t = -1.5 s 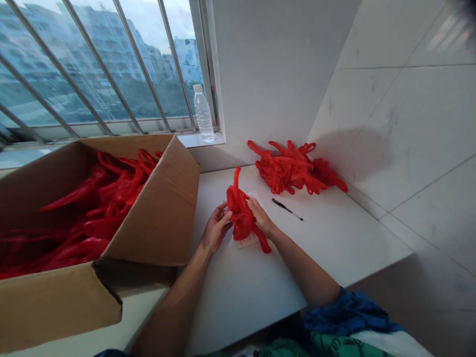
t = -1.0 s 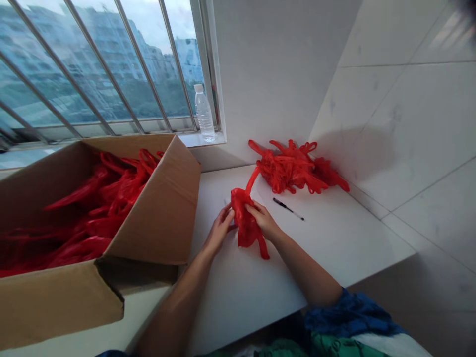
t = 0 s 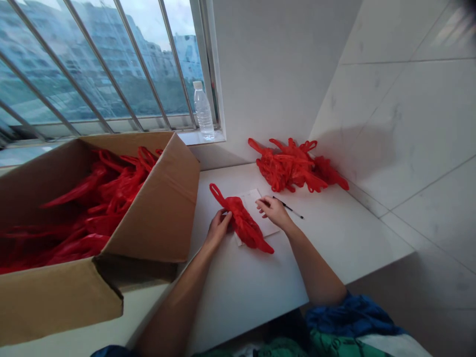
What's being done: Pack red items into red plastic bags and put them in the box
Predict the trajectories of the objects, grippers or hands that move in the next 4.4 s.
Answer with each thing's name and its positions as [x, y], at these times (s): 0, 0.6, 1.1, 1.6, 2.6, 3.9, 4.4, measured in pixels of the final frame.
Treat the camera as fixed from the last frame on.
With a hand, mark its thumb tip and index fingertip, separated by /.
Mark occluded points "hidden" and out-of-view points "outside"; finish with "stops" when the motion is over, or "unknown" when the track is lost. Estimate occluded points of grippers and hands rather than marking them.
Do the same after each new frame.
left hand: [233, 211]/[232, 210] [239, 220]/[233, 203] [229, 213]/[224, 208] [230, 222]/[228, 214] [232, 212]/[232, 209] [245, 221]/[244, 205] [245, 221]/[245, 205]
right hand: [256, 202]/[255, 205] [247, 219]/[245, 213] [256, 210]/[260, 213] [265, 214]/[268, 213] [244, 210]/[245, 206] [241, 215]/[244, 201] [240, 215]/[243, 202]

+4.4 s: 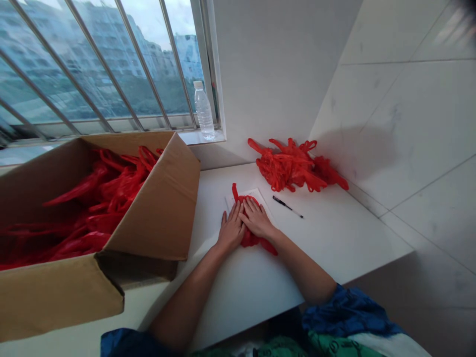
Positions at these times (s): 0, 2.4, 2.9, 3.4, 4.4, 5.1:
knotted red plastic bag: [275, 165] [275, 165] [275, 165] [275, 165] [254, 180] [243, 207]
right hand: [239, 214]/[243, 201] [260, 205]/[259, 207] [259, 199]/[257, 203] [258, 190]/[257, 193] [266, 169]/[266, 172] [256, 190]/[259, 198]

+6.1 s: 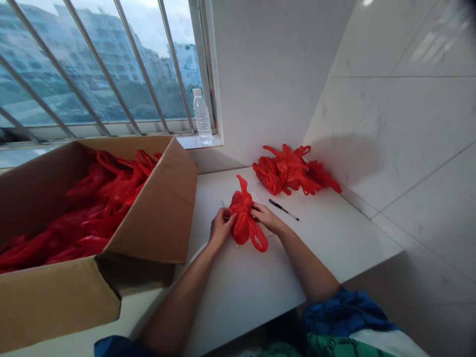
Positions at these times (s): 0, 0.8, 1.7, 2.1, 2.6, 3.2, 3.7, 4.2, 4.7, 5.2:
knotted red plastic bag: [242, 215] [245, 218] [247, 223] stops
left hand: [238, 213]/[234, 213] [229, 209]/[231, 210] [233, 212]/[234, 209] [244, 230]/[235, 207] [242, 222]/[241, 206] stops
right hand: [246, 209]/[242, 208] [249, 207]/[249, 203] [254, 202]/[251, 201] [245, 214]/[245, 203] [240, 216]/[240, 204] stops

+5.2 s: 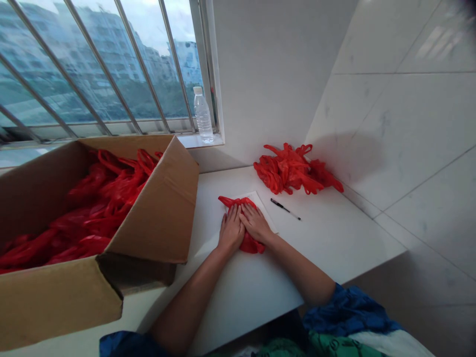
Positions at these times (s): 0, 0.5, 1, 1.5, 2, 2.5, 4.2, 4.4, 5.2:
knotted red plastic bag: [248, 225] [248, 226] [250, 225] [251, 232] [236, 263] [36, 172] hidden hidden hidden
knotted red plastic bag: [270, 175] [270, 175] [270, 175] [270, 175] [270, 175] [270, 175] [270, 175] [269, 168] [256, 193]

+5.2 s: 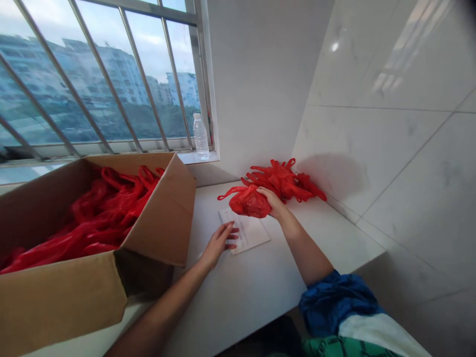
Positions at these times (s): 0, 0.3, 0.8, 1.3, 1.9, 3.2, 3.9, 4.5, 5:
knotted red plastic bag: [250, 201] [243, 214] [244, 229] [243, 227] [239, 228] [239, 227] [241, 227] [245, 230] [242, 221]
left hand: [233, 224]/[236, 226] [234, 215]/[233, 214] [238, 227]/[233, 219] [224, 220]/[221, 214] [240, 223]/[235, 212] [242, 224]/[235, 212] [223, 219]/[224, 224] [235, 221]/[232, 231] [237, 222]/[237, 217]
right hand: [257, 189]/[254, 192] [250, 212]/[248, 212] [242, 228]/[246, 226] [257, 213]/[253, 207] [240, 224]/[239, 213] unknown

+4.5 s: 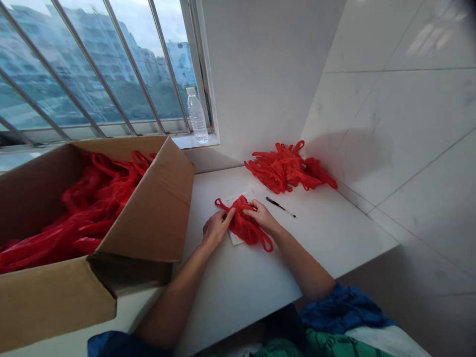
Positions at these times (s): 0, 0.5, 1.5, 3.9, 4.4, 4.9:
knotted red plastic bag: [244, 222] [240, 213] [236, 211] hidden hidden hidden
left hand: [234, 211]/[231, 220] [235, 213]/[236, 208] [229, 205]/[237, 205] unknown
right hand: [244, 211]/[246, 209] [245, 204]/[242, 201] [248, 207]/[247, 197] [250, 208]/[248, 209] [246, 203]/[245, 205] [252, 189]/[251, 191]

